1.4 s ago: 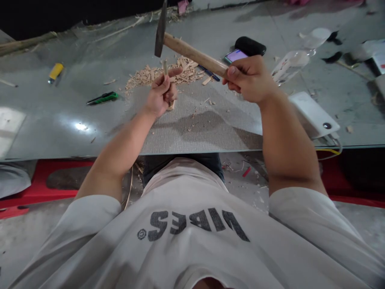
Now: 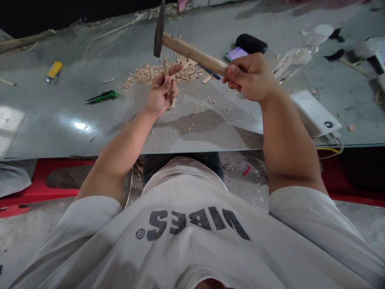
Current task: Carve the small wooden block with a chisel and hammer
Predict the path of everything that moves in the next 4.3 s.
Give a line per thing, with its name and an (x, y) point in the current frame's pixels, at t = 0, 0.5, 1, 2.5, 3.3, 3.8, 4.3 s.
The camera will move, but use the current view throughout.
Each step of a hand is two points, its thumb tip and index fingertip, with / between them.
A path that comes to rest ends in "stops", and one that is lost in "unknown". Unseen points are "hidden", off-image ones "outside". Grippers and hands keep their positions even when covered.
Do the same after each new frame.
wooden-handled hammer: (194, 54) (193, 54) (198, 56) (197, 54) (196, 53) (196, 62) hidden
slim metal chisel: (168, 79) (168, 80) (166, 80) (169, 82) (167, 82) (168, 83) (162, 85)
left hand: (169, 68)/(177, 69) (163, 67)/(177, 68) (163, 70)/(176, 62) (171, 75)/(171, 64) (172, 81)/(170, 64) (171, 81)/(170, 63) (146, 57)/(164, 54)

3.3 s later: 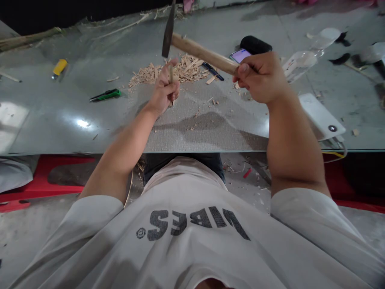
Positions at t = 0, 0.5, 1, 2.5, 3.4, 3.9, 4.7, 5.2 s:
wooden-handled hammer: (202, 54) (202, 63) hidden (199, 53) (199, 51) (199, 50) (210, 36) (211, 55)
left hand: (177, 81)/(175, 64) (175, 81)/(175, 63) (152, 56)/(169, 54) (153, 43)/(171, 47) (166, 59)/(176, 58) (169, 59)/(177, 58) (177, 70)/(176, 56) (183, 77)/(181, 59)

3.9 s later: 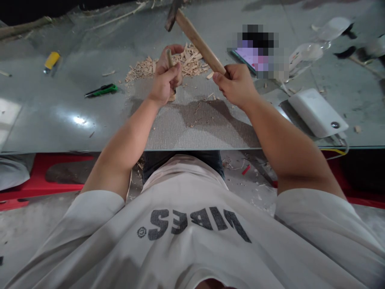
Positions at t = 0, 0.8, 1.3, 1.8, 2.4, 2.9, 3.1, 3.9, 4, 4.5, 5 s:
wooden-handled hammer: (199, 42) (210, 26) (212, 47) (209, 36) (208, 38) (209, 31) (207, 35) (202, 43) (202, 42) (205, 42) (206, 36)
left hand: (167, 52)/(176, 51) (176, 64)/(174, 49) (182, 71)/(179, 52) (178, 61)/(175, 49) (179, 66)/(178, 58) (176, 70)/(177, 63) (178, 72)/(179, 63) (178, 79)/(179, 72) (179, 75)/(179, 72) (179, 74)/(179, 70) (180, 73)/(178, 69)
right hand: (204, 75)/(224, 85) (239, 47)/(237, 74) (243, 53)/(244, 74) (246, 50)/(242, 73) (244, 51)/(239, 73) (245, 48)/(239, 72) (243, 51)/(239, 73) (235, 55)/(234, 76) (237, 55)/(234, 76) (236, 55)/(238, 76) (242, 53)/(241, 74)

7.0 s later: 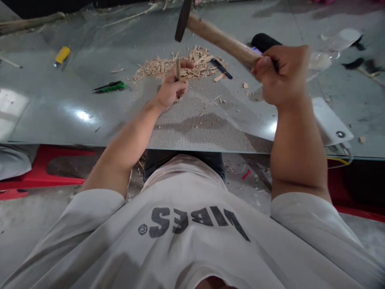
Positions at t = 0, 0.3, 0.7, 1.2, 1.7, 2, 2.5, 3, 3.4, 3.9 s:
wooden-handled hammer: (221, 40) (224, 36) (215, 61) (252, 21) (265, 10) (274, 3) (242, 20) (227, 35) (235, 25) (212, 65)
slim metal chisel: (179, 76) (179, 76) (180, 76) (181, 76) (182, 78) (186, 80) (180, 76) (182, 77) (180, 76) (179, 78)
left hand: (190, 83)/(189, 69) (190, 80)/(189, 70) (189, 82)/(192, 69) (190, 83)/(190, 68) (194, 86)/(192, 70) (194, 90)/(193, 63) (186, 83)/(190, 53) (189, 87)/(191, 58) (188, 88)/(192, 60) (187, 85)/(189, 58)
right hand: (257, 60)/(255, 78) (261, 60)/(257, 77) (247, 69)/(249, 81) (273, 53)/(261, 74) unknown

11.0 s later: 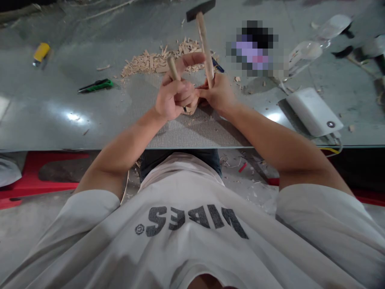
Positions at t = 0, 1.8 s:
wooden-handled hammer: (206, 48) (199, 35)
small wooden block: (192, 104) (179, 101)
left hand: (182, 65)/(191, 60) (190, 65)/(186, 37)
right hand: (186, 92)/(205, 87) (194, 86)/(207, 82)

